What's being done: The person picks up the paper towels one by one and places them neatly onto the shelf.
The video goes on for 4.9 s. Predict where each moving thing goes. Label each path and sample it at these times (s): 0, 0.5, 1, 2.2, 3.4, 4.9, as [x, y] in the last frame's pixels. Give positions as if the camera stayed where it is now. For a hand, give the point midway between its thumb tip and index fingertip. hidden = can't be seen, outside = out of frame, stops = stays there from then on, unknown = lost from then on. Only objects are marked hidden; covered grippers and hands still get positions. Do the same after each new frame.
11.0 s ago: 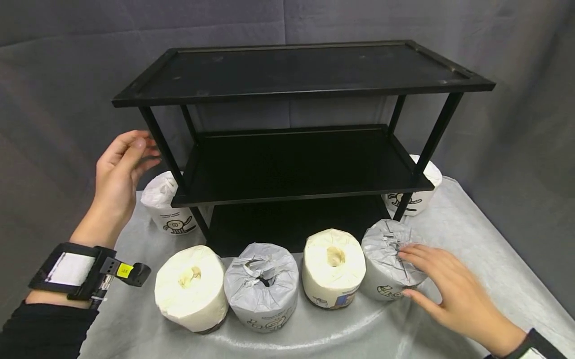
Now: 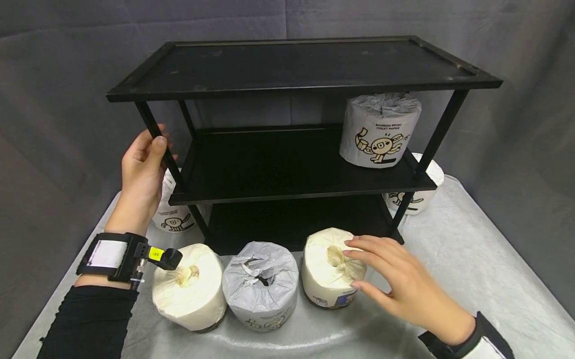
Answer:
cream-wrapped toilet paper roll with colorful cartoon: [332, 268] [332, 268] [332, 268] [333, 268] [344, 268] [357, 246]
right hand: [345, 263] [337, 273] [333, 278] [338, 278] [350, 280] [369, 263]

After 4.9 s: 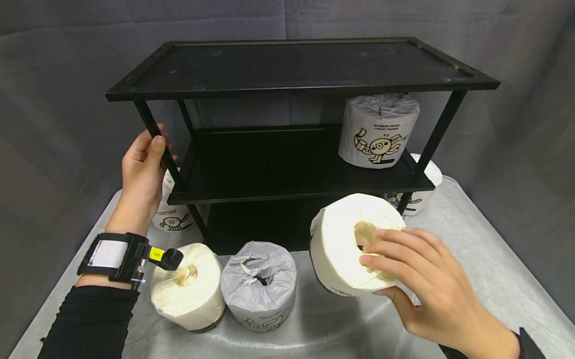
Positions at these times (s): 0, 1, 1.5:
cream-wrapped toilet paper roll with colorful cartoon: [355, 245] [354, 212] hidden
right hand: [368, 263] [364, 230] unknown

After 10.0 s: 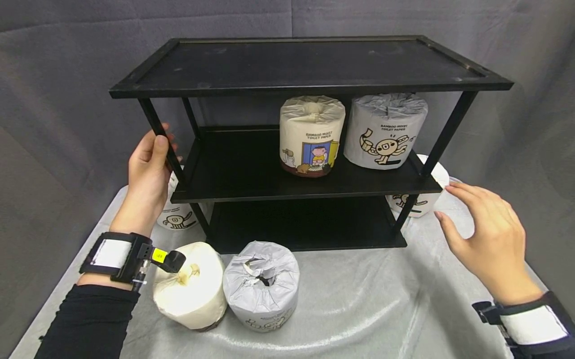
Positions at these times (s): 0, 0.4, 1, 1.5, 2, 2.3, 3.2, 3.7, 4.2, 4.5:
right hand: [436, 196] [437, 199] [439, 199] [429, 187] [423, 184] [421, 184] [412, 193] stops

